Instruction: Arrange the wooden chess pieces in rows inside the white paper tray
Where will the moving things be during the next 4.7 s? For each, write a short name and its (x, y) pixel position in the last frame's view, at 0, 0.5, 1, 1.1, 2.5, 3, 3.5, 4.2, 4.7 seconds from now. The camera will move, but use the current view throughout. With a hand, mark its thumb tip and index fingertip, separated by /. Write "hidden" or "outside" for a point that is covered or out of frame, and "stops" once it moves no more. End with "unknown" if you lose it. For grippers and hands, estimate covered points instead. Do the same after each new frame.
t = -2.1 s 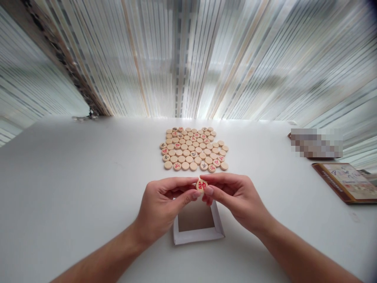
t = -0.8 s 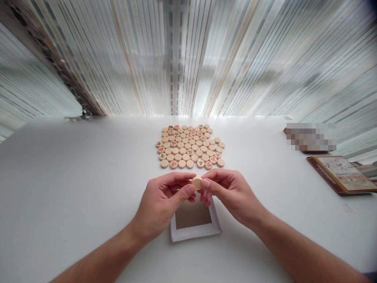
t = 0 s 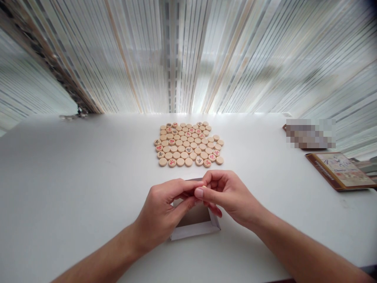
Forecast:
wooden chess piece with red general character: (204, 187) (199, 188) (200, 186) (198, 183) (176, 193) stops
left hand: (200, 196)/(207, 185) (200, 194)/(203, 182) (199, 194)/(203, 181) (194, 185)/(198, 178) (171, 182)/(176, 185) (173, 182)/(178, 184) (173, 183)/(178, 185) (172, 181)/(176, 184) (169, 178)/(173, 182)
right hand: (192, 200)/(203, 195) (197, 193)/(199, 192) (197, 197)/(199, 192) (196, 194)/(194, 185) (179, 194)/(176, 194) (178, 195)/(176, 196) (178, 193)/(176, 195) (179, 195)/(177, 196) (190, 184)/(188, 190)

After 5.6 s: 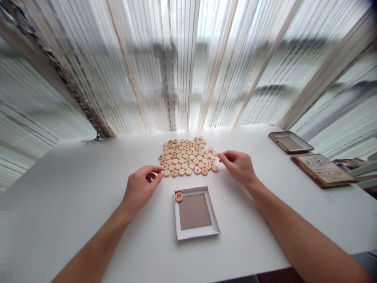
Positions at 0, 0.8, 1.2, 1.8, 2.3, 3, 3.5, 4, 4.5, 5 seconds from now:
round wooden chess piece, red character: (181, 172) (181, 172) (181, 172) (181, 172) (183, 173) (185, 179) (185, 180) (184, 184) stops
round wooden chess piece, red character: (188, 171) (188, 170) (188, 172) (190, 175) hidden hidden (192, 182) stops
round wooden chess piece, red character: hidden hidden hidden hidden hidden hidden hidden hidden (190, 166) (189, 174)
left hand: (163, 173)/(163, 172) (169, 176)/(169, 173) (171, 176)/(172, 174) (169, 174)/(172, 176) (170, 168)/(173, 168) (173, 169)/(174, 166) (173, 166)/(174, 167) (169, 164)/(171, 166) (169, 164)/(171, 165) (176, 167)/(181, 167)
right hand: (219, 155)/(219, 162) (189, 172)/(189, 172) (191, 175)/(190, 175) (190, 173)/(194, 178) (186, 176)/(185, 177) (188, 180)/(191, 186) (188, 176)/(192, 182) (192, 168)/(193, 173) (194, 170)/(194, 170) (192, 173)/(195, 177)

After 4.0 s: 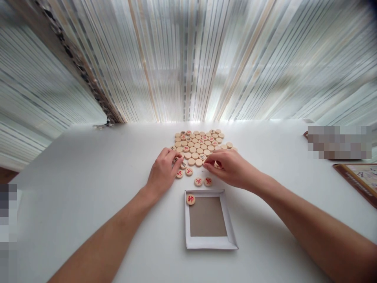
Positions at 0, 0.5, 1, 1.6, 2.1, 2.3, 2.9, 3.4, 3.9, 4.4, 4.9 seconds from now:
round wooden chess piece, red character: hidden (206, 163) (205, 173) (201, 178) stops
round wooden chess piece, black character: (216, 171) (216, 171) (216, 171) (216, 171) (216, 171) (216, 171) (216, 171) (214, 171) (207, 172) (209, 177) (209, 177)
round wooden chess piece, black character: (199, 162) (199, 162) (199, 162) (199, 163) (204, 167) (204, 167) hidden hidden hidden (209, 167) (209, 167)
left hand: (181, 158)/(182, 159) (181, 158)/(183, 159) (188, 162)/(193, 161) (191, 167)/(192, 170) (195, 169)/(196, 171) (193, 166)/(196, 166) (190, 165)/(193, 165) stops
right hand: (206, 164)/(207, 171) (208, 167)/(207, 167) (206, 170)/(208, 174) (201, 165)/(197, 166) (205, 167)/(207, 170) (206, 169)/(206, 171) (221, 180)/(218, 178) (223, 173)/(220, 181) (210, 173)/(205, 177) (226, 157)/(221, 159) (214, 163)/(208, 162)

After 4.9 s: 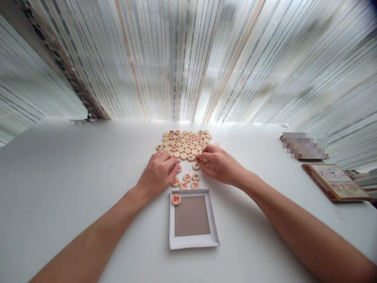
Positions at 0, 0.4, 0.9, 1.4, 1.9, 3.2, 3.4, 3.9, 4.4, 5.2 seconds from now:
round wooden chess piece, red character: (218, 168) (219, 167) (218, 170) (213, 176) stops
round wooden chess piece, black character: hidden hidden hidden hidden hidden hidden hidden (150, 170) (153, 163) (153, 165)
left hand: (177, 165)/(180, 165) (177, 165)/(180, 165) (174, 162)/(178, 162) (171, 158)/(176, 156) (169, 158)/(173, 158) (169, 156)/(172, 156) (157, 153)/(162, 153) (155, 171)/(156, 163) (155, 159)/(156, 160) (152, 156)/(154, 160)
right hand: (201, 163)/(195, 162) (222, 165)/(223, 165) (218, 169)/(223, 173) (207, 164)/(205, 165) (201, 166)/(198, 170) (210, 164)/(208, 165) (210, 161)/(212, 168) (210, 156)/(207, 159) (208, 158)/(203, 158) (209, 152)/(207, 156)

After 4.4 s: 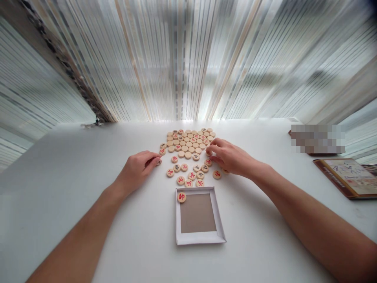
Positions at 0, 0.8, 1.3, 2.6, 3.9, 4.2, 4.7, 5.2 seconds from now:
left hand: (160, 159)/(161, 159) (157, 155)/(159, 159) (158, 155)/(159, 158) (179, 151)/(181, 151) (179, 153)/(180, 155) (183, 151)/(187, 152) (186, 149)/(185, 152) (184, 147)/(186, 148)
right hand: (212, 156)/(207, 156) (213, 150)/(211, 154) (220, 154)/(221, 154) (198, 153)/(196, 158) (212, 150)/(208, 151) (207, 154)/(208, 158) (206, 149)/(217, 155) (201, 152)/(197, 152)

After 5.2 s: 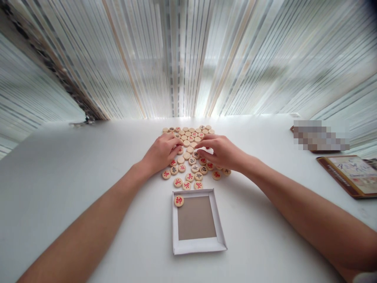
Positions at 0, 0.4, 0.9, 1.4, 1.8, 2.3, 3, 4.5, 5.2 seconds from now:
left hand: (181, 146)/(184, 148) (187, 156)/(188, 158) (181, 162)/(180, 165) unknown
right hand: (199, 151)/(195, 151) (195, 157)/(192, 159) (195, 161)/(187, 162) (191, 163)/(192, 167) (193, 162)/(193, 166) (191, 160)/(192, 164) (195, 153)/(191, 154) (197, 154)/(192, 152) (197, 147)/(200, 152)

